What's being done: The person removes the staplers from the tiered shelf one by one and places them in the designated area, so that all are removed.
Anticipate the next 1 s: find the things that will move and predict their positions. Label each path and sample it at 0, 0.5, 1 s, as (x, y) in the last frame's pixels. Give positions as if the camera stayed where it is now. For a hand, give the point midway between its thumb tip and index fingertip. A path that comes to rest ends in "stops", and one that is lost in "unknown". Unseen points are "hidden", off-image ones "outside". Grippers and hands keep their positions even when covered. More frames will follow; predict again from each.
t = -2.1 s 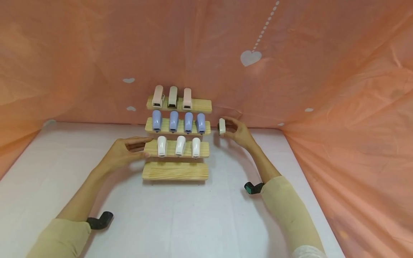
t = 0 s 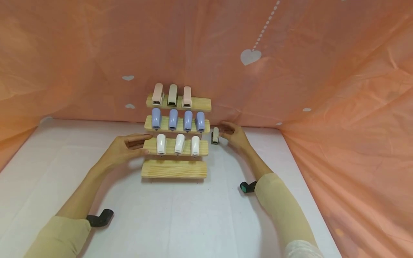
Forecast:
right hand: (217, 128) (219, 115) (217, 101)

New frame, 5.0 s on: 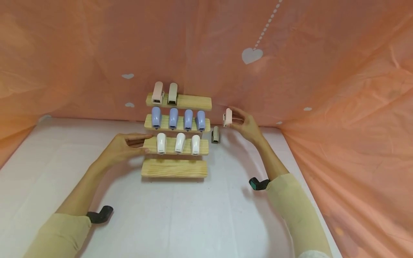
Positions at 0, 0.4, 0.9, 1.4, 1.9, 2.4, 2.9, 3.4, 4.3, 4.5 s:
pink mini stapler: (228, 118) (228, 124) (225, 131) (223, 135) stops
right hand: (226, 117) (226, 124) (223, 130) (220, 134) (220, 134) (223, 130) (224, 120) (221, 111) (194, 97) (186, 96)

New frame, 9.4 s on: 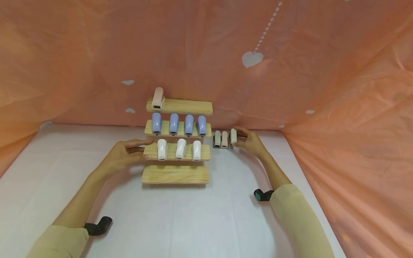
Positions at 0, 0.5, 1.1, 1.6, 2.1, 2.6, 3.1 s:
right hand: (231, 136) (228, 139) (228, 139) (230, 130) (227, 121) (219, 110) (205, 104)

